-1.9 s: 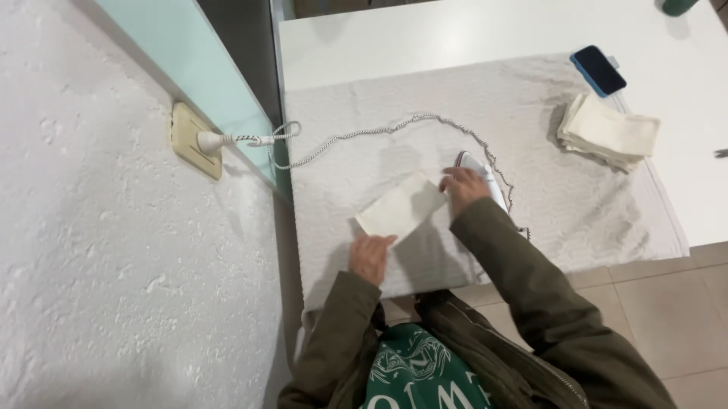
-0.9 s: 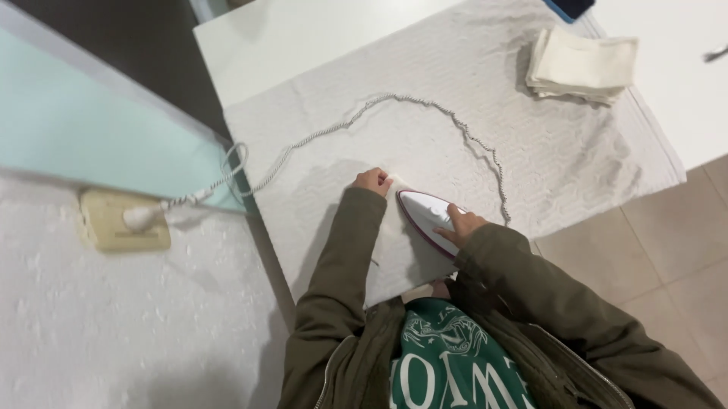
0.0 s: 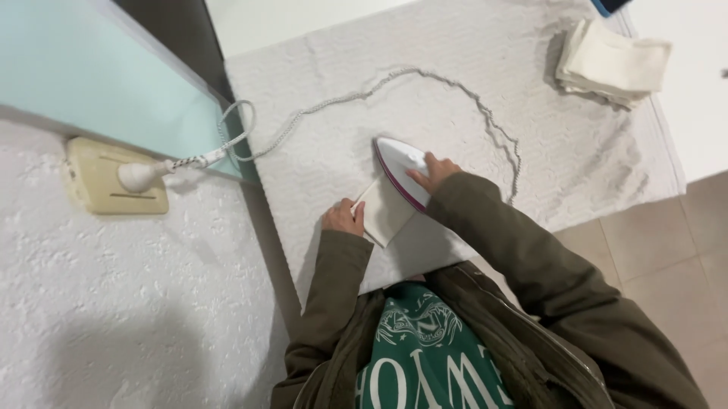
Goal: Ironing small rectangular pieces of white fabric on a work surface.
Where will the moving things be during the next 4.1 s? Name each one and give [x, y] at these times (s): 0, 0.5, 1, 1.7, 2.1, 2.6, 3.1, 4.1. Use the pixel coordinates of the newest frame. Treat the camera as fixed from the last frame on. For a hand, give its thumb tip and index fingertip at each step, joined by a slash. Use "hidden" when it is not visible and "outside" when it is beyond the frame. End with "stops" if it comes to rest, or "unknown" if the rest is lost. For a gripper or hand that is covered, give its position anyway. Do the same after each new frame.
white and magenta iron: [407, 174] [402, 176] [393, 196] [386, 206] [375, 205] [383, 208] stops
left hand: [363, 202]/[354, 208] [359, 206]/[350, 212] [355, 209]/[349, 210] [351, 217]/[349, 213] [347, 222]/[347, 221] [351, 230]/[353, 237] stops
right hand: [409, 172]/[428, 163] [403, 177]/[420, 165] [393, 197]/[411, 183] [386, 210]/[407, 199] [377, 208]/[401, 202] [382, 210]/[405, 201] stops

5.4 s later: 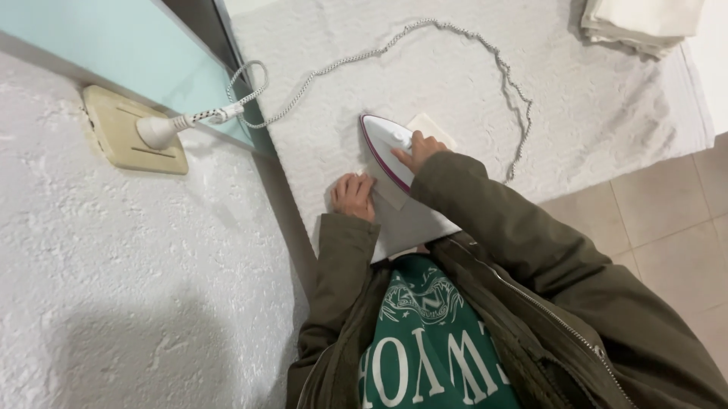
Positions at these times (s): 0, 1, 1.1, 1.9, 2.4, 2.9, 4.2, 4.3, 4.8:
white and magenta iron: [392, 151] [406, 138] [405, 138] [412, 130] [416, 125] [420, 114] [461, 130] [476, 120] [517, 127]
white fabric rectangle: [408, 161] [401, 178] [403, 182] [408, 171] [409, 167] [405, 162] [406, 163] [403, 162] [396, 173]
left hand: [368, 195]/[373, 182] [398, 188]/[378, 159] [398, 189]/[379, 159] [403, 175]/[382, 147] [402, 176]/[383, 147] [402, 176]/[382, 148] [396, 178]/[377, 150] [389, 178]/[371, 153] [379, 182]/[370, 173]
right hand: [397, 156]/[419, 150] [407, 142]/[431, 138] [406, 139]/[430, 135] [413, 131]/[436, 130] [417, 126]/[441, 125] [420, 120]/[445, 121] [461, 123]/[485, 123] [474, 114]/[498, 113] [429, 132]/[423, 114]

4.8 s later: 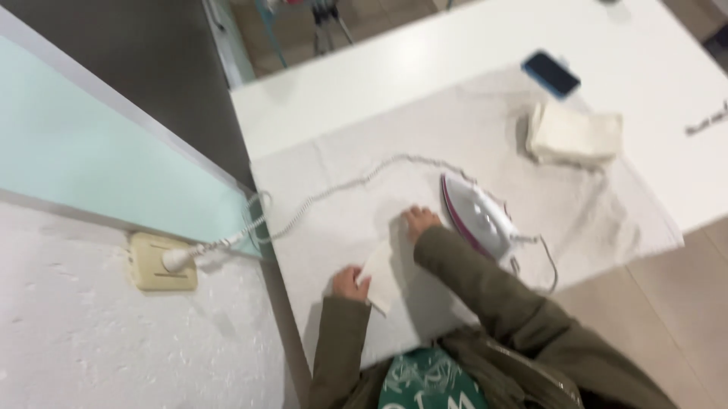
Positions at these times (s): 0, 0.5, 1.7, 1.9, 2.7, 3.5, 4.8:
white and magenta iron: [478, 218] [478, 218] [453, 239] [432, 242] [411, 238] [389, 255] [379, 246]
white fabric rectangle: [384, 267] [380, 262] [400, 258] [402, 257] [389, 253] [404, 249] [404, 249]
left hand: [368, 278]/[358, 269] [353, 268]/[347, 263] [375, 254]/[361, 247] [373, 250]/[363, 247] [363, 245]/[354, 235] [358, 265]/[350, 244] [356, 265]/[347, 241]
right hand: [410, 229]/[404, 214] [403, 231]/[401, 223] [451, 232]/[469, 231] [430, 236]/[448, 238] [410, 238]/[427, 241] [387, 251]/[406, 248] [376, 249]/[397, 247]

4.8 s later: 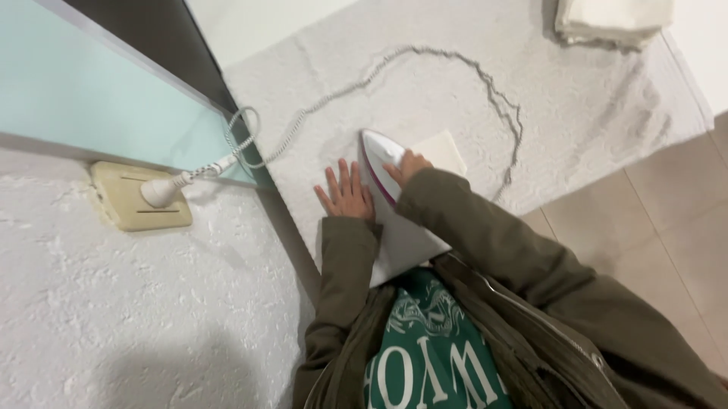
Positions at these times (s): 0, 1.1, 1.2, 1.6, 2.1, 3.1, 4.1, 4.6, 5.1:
white and magenta iron: [389, 168] [391, 179] [390, 182] [385, 171] [391, 179] [405, 168] [420, 153] [434, 152] [440, 143]
white fabric rectangle: [419, 169] [419, 169] [419, 169] [419, 169] [419, 169] [419, 169] [408, 175] stops
left hand: [365, 191]/[353, 165] [365, 188]/[353, 162] [365, 187]/[353, 162] [366, 188]/[353, 163] [365, 191]/[352, 164] [365, 188]/[349, 163] [388, 185]/[373, 161] stops
right hand: [386, 171]/[407, 168] [389, 180]/[410, 176] [388, 180]/[409, 176] [384, 175]/[407, 172] [385, 179]/[408, 175] [399, 165]/[422, 164] [419, 152]/[440, 156] [432, 146]/[452, 152] [443, 140]/[461, 148]

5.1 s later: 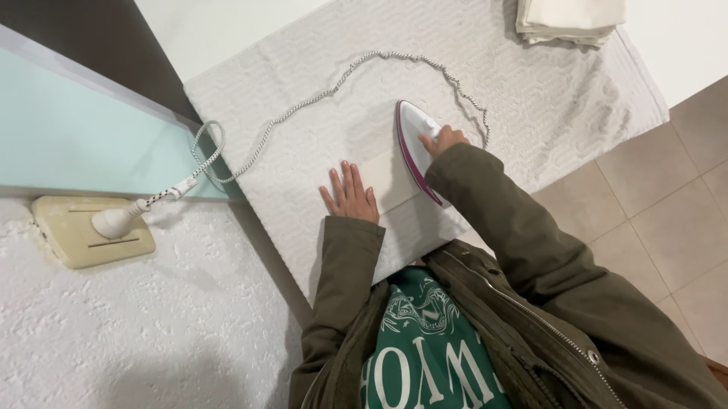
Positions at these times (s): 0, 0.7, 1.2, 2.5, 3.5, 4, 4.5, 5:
white and magenta iron: [422, 147] [433, 151] [450, 151] [481, 113] stops
white fabric rectangle: [387, 181] [387, 177] [395, 175] [383, 136] [358, 125] stops
white fabric rectangle: [573, 11] [573, 11] [573, 11] [573, 11] outside [505, 112] [390, 176] [384, 191]
left hand: [369, 189]/[351, 164] [369, 189]/[350, 165] [370, 189]/[351, 165] [345, 146]/[333, 131] [399, 142]/[393, 119] [495, 151]/[471, 83] [363, 213]/[363, 202] [355, 215]/[339, 199]
right hand: [423, 140]/[442, 147] [434, 140]/[454, 144] [449, 142]/[468, 144] [412, 95]/[414, 85] outside [528, 89]/[519, 86] [442, 150]/[440, 141] [472, 124]/[469, 112]

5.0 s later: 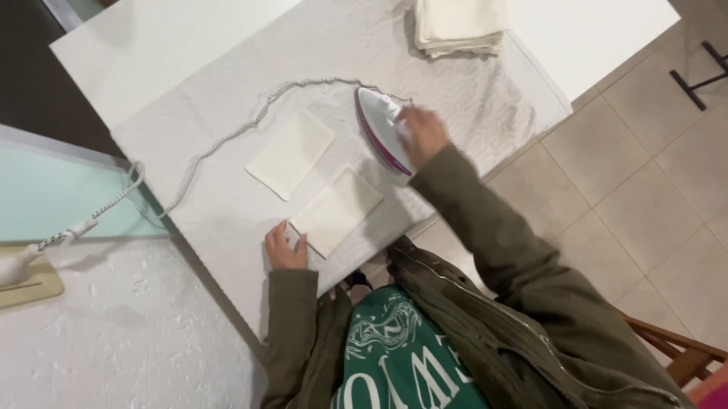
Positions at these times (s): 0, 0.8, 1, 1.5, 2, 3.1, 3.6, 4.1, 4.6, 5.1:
white and magenta iron: [386, 131] [364, 191] [365, 198] [352, 197] [351, 207] [348, 207] [334, 221] [332, 227] [325, 226] [328, 232]
white fabric rectangle: [337, 211] [340, 210] [339, 216] [339, 216] [347, 206] [355, 199] stops
left hand: [306, 237]/[289, 223] [296, 217]/[293, 221] [295, 219]/[291, 222] [300, 221]/[296, 224] [309, 215]/[304, 220] [315, 218]/[311, 216] [313, 244]/[286, 227] [312, 245]/[286, 226] [305, 244]/[276, 231] [305, 244]/[274, 231]
right hand: [405, 139]/[400, 128] [366, 189]/[387, 180] [365, 189]/[387, 183] [357, 197]/[377, 192] [348, 210]/[368, 201] [343, 212]/[362, 204] [335, 226]/[356, 216] [333, 223]/[355, 213] [332, 227]/[353, 218] [333, 231]/[353, 218]

